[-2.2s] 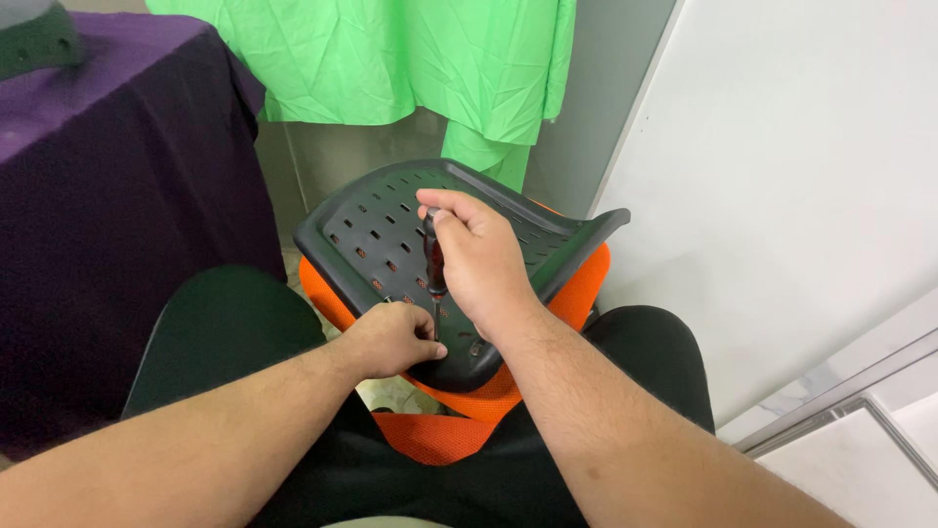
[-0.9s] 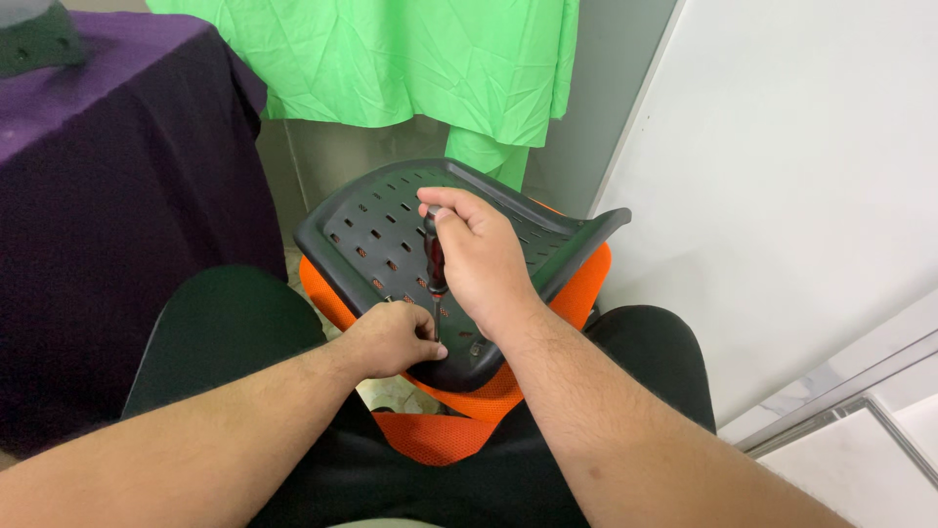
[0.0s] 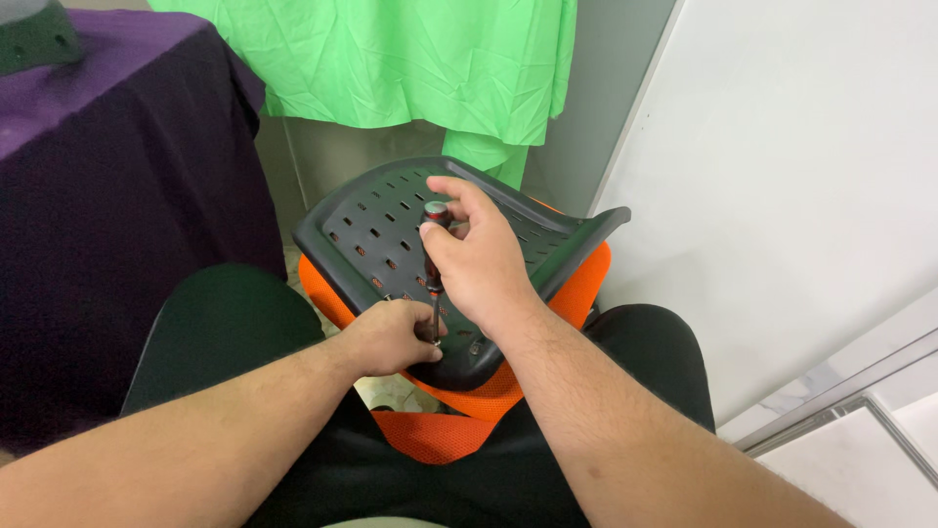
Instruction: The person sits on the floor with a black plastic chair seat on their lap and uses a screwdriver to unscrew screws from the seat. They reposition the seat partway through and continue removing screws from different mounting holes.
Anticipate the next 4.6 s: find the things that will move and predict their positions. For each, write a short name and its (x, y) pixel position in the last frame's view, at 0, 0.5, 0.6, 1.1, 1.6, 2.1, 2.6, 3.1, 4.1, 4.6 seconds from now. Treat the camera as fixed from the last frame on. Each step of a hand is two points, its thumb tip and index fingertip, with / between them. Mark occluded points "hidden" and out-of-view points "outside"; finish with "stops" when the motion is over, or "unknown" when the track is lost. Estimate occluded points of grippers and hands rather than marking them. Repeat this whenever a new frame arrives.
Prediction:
right hand: (427, 229)/(423, 192) (433, 213)/(425, 186) (430, 219)/(420, 196) (423, 217)/(420, 198) (437, 207)/(428, 180) (432, 228)/(426, 191) (435, 226)/(431, 185) (432, 213)/(420, 194) (433, 227)/(419, 195) (430, 216)/(420, 187)

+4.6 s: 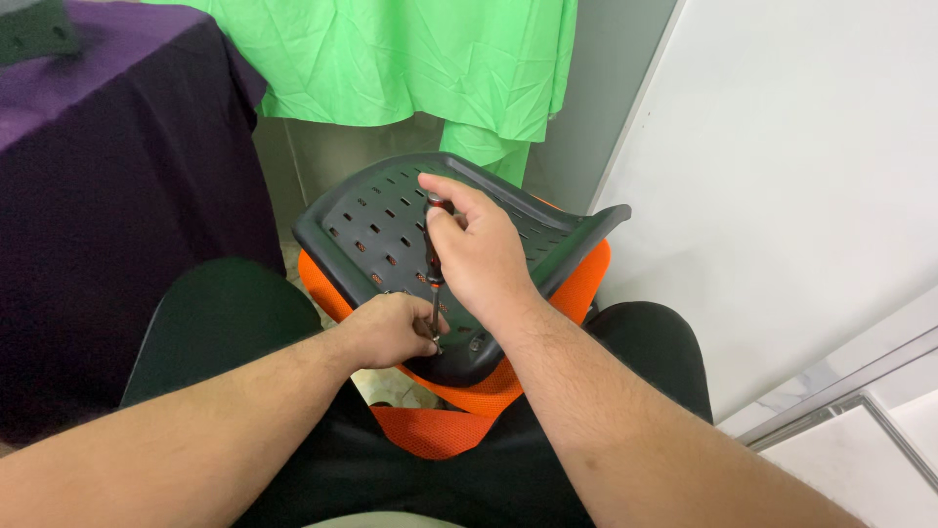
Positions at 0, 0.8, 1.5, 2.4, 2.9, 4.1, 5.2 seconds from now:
black and red screwdriver: (435, 263) (433, 261) (477, 259) (482, 281) (486, 282) (499, 269) (476, 262)
left hand: (435, 352)/(438, 337) (443, 349)/(420, 340) (439, 338)/(423, 329) (444, 335)/(442, 309) (461, 338)/(447, 339) (462, 340)/(444, 346) (446, 362)/(433, 343)
right hand: (430, 212)/(420, 183) (418, 220)/(413, 184) (478, 226)/(491, 207) (487, 245)/(499, 233) (486, 268)/(504, 243) (511, 235)/(538, 199) (475, 234)/(493, 198)

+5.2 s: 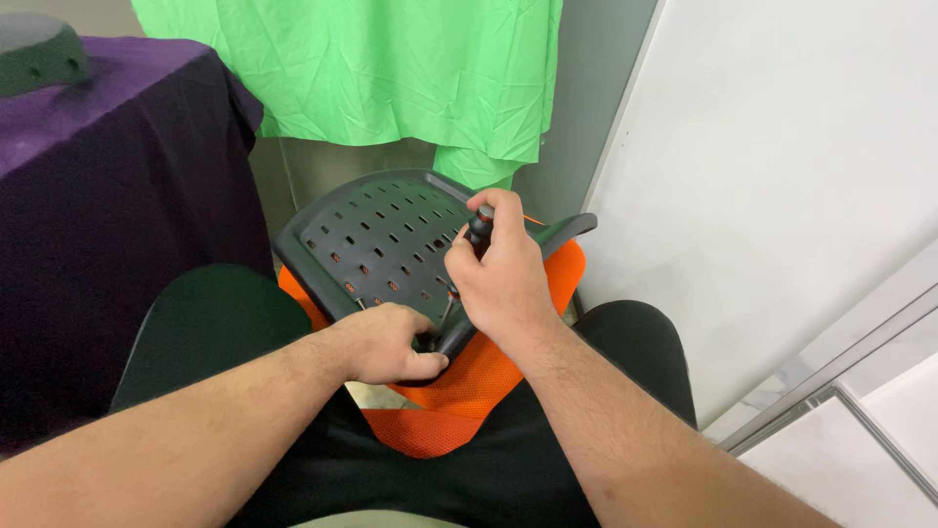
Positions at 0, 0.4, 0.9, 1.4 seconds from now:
black and red screwdriver: (463, 267) (463, 271) (455, 267) (426, 271)
right hand: (461, 241)/(478, 207) (464, 240)/(481, 205) (455, 240)/(471, 208) (413, 239)/(424, 207)

